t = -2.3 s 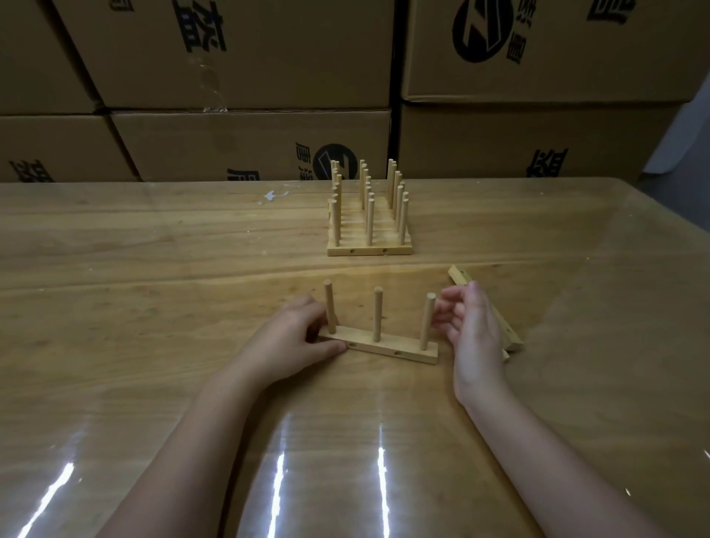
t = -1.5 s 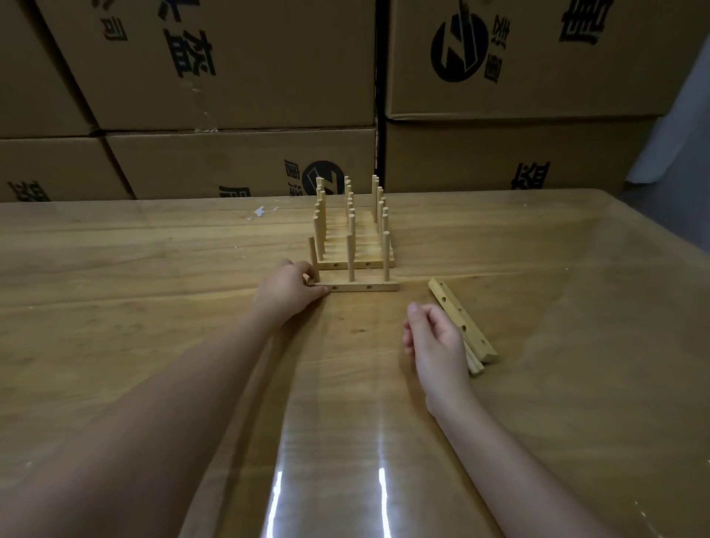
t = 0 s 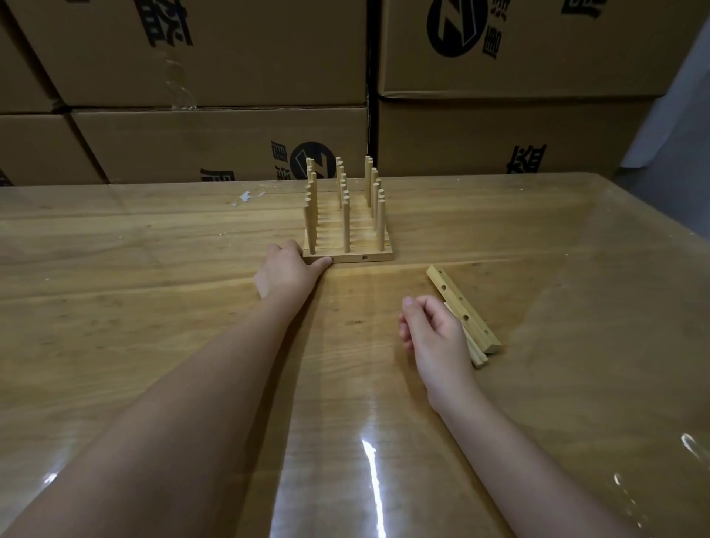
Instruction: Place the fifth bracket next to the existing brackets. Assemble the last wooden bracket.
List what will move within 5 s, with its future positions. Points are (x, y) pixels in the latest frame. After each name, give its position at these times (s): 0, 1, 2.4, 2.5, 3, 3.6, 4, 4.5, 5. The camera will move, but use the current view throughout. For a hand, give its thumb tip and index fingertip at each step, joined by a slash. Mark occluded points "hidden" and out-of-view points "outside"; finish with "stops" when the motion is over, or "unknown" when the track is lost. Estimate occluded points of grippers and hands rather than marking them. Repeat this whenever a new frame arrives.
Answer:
wooden base bar with holes: (464, 308) (464, 308) (322, 328) (319, 313) (272, 305) (283, 314) (288, 316) (313, 332) (314, 336)
wooden dowel: hidden (462, 337) (462, 337) (462, 337) (455, 318) (460, 323) (499, 301) (434, 302) (438, 304)
left hand: (329, 254)/(296, 252) (320, 313)/(327, 320) (317, 301)/(325, 288) (303, 296)/(314, 284) (274, 285)/(296, 278) (282, 287)/(304, 284) (284, 287)/(306, 284) (313, 296)/(337, 292) (317, 298)/(340, 293)
right hand: (404, 298)/(398, 323) (392, 315)/(393, 332) (333, 391)/(324, 330) (354, 356)/(352, 306) (454, 322)/(465, 298) (441, 318)/(453, 322) (507, 277)/(472, 291) (432, 299)/(412, 299) (445, 288)/(417, 291)

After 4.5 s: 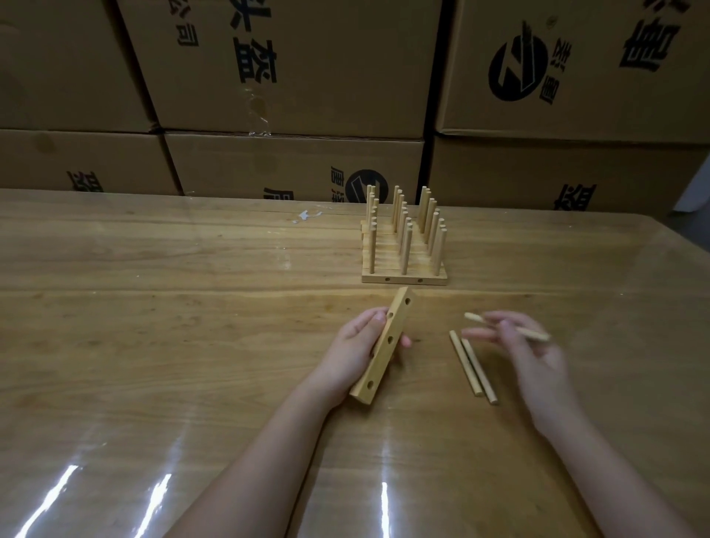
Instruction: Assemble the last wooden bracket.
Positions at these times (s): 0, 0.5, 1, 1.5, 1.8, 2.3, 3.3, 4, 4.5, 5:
wooden base bar with holes: (383, 345) (384, 348) (389, 356) (395, 361) (403, 367) (399, 360) (386, 348) (376, 328) (388, 328) (408, 351)
wooden dowel: (507, 327) (510, 329) (473, 334) (471, 345) (472, 348) (467, 343) (452, 318) (407, 267) (398, 260) (421, 279)
wooden dowel: (479, 371) (479, 371) (479, 371) (479, 371) (479, 371) (479, 371) (479, 371) (487, 353) (530, 340) (473, 337)
left hand: (382, 311)/(404, 310) (386, 314)/(407, 311) (399, 323)/(416, 315) (406, 332)/(424, 320) (416, 338)/(430, 321) (410, 333)/(421, 314) (395, 320)/(405, 306) (370, 304)/(384, 299) (376, 308)/(390, 308) (398, 329)/(410, 322)
right hand: (499, 325)/(480, 323) (515, 315)/(484, 316) (472, 341)/(468, 328) (462, 347)/(460, 333) (460, 351)/(457, 339) (459, 345)/(463, 324) (486, 335)/(477, 331) (474, 345)/(486, 327) (525, 314)/(496, 323) (466, 339)/(457, 328)

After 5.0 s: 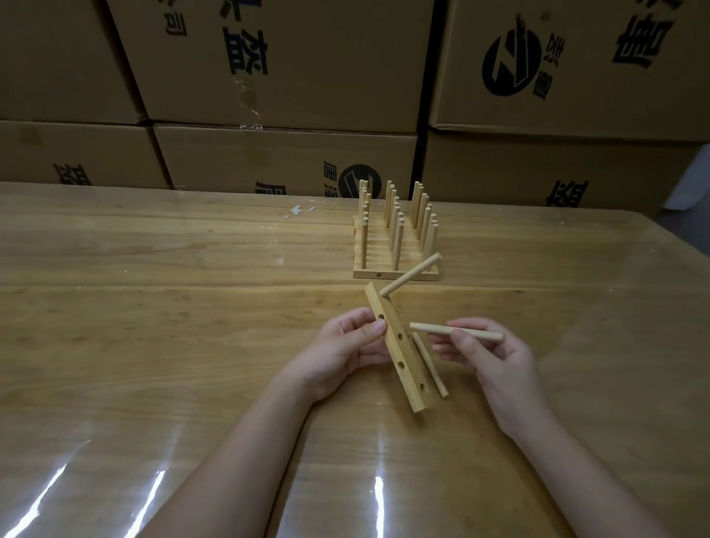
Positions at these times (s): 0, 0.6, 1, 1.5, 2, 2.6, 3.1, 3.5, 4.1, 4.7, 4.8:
wooden base bar with holes: (397, 346) (397, 349) (396, 350) (396, 358) (397, 358) (387, 343) (384, 332) (371, 316) stops
wooden dowel: (410, 274) (415, 282) (417, 283) (431, 298) (432, 298) (423, 286) (408, 270) (374, 250) (367, 249) stops
wooden dowel: (456, 332) (446, 340) (446, 341) (444, 346) (443, 345) (431, 331) (426, 312) (399, 281) stops
wooden dowel: (430, 365) (430, 365) (430, 365) (430, 365) (430, 365) (430, 365) (430, 365) (424, 363) (476, 321) (477, 314) (472, 316)
left hand: (388, 324)/(400, 317) (388, 330)/(396, 320) (388, 330)/(395, 321) (392, 336)/(400, 333) (391, 337)/(399, 334) (382, 323)/(393, 316) (376, 313)/(388, 306) (358, 300)/(364, 294) stops
right hand: (455, 335)/(446, 323) (443, 342)/(434, 334) (442, 342)/(432, 336) (435, 350)/(428, 346) (435, 349)/(427, 347) (465, 328)/(457, 320) (469, 316)/(457, 320) (418, 362)/(417, 330) (475, 319)/(469, 312) (470, 320)/(458, 297) (471, 318)/(451, 299)

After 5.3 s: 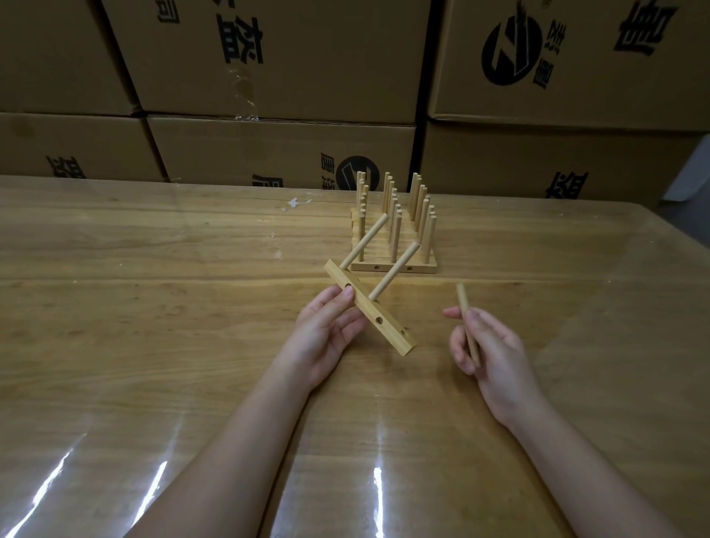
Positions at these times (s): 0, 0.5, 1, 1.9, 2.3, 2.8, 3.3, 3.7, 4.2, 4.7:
wooden base bar with holes: (369, 307) (372, 311) (377, 315) (377, 315) (381, 317) (401, 344) (396, 347) stops
wooden dowel: (364, 242) (368, 243) (375, 262) (377, 260) (376, 261) (358, 299) (357, 311) (356, 311) hidden hidden
wooden dowel: (394, 271) (400, 277) (406, 297) (408, 296) (409, 295) (407, 313) (398, 318) stops
wooden dowel: (469, 325) (458, 320) (447, 329) (440, 331) (445, 327) (453, 315) (446, 320) stops
left hand: (354, 292)/(358, 283) (358, 297)/(365, 288) (364, 306)/(370, 285) (366, 305)/(374, 292) (367, 308)/(375, 295) (366, 302)/(368, 290) (351, 285)/(361, 312) (352, 286)/(362, 315) (406, 292)/(397, 271) (405, 299)/(403, 288)
right hand: (467, 314)/(442, 317) (466, 313)/(443, 317) (446, 321)/(439, 325) (430, 329)/(428, 333) (421, 337)/(421, 335) (443, 328)/(437, 323) (438, 329)/(426, 326) (443, 319)/(431, 310) (429, 331)/(430, 315) (433, 332)/(436, 327)

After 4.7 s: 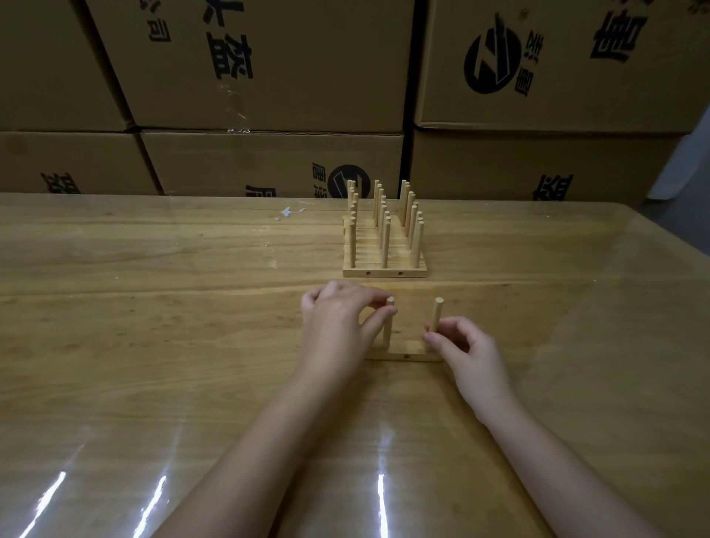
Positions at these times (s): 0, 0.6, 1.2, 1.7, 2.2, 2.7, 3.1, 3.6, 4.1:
wooden base bar with holes: (388, 352) (387, 351) (386, 350) (386, 350) (386, 350) (388, 321) (384, 286) (383, 279) (384, 278)
wooden dowel: hidden hidden (340, 319) (342, 319) (342, 318) (347, 293) (347, 263) (349, 252) (349, 250)
wooden dowel: (388, 323) (389, 323) (388, 322) (389, 322) (388, 322) (388, 294) (385, 260) (385, 253) (384, 252)
wooden dowel: (435, 322) (435, 321) (435, 323) (435, 322) (435, 324) (431, 295) (418, 257) stops
left hand: (394, 304)/(392, 293) (395, 302)/(392, 290) (355, 330)/(349, 320) (347, 337)/(342, 330) (340, 354)/(340, 336) (348, 326)/(344, 311) (351, 288)/(340, 280) (363, 277)/(339, 274) (372, 277)/(340, 273)
right hand: (423, 335)/(426, 330) (420, 338)/(432, 335) (426, 326)/(429, 321) (419, 334)/(423, 328) (479, 303)/(448, 307) (498, 298)/(470, 305) (494, 299)/(468, 307) (485, 301)/(462, 308) (481, 302)/(460, 310)

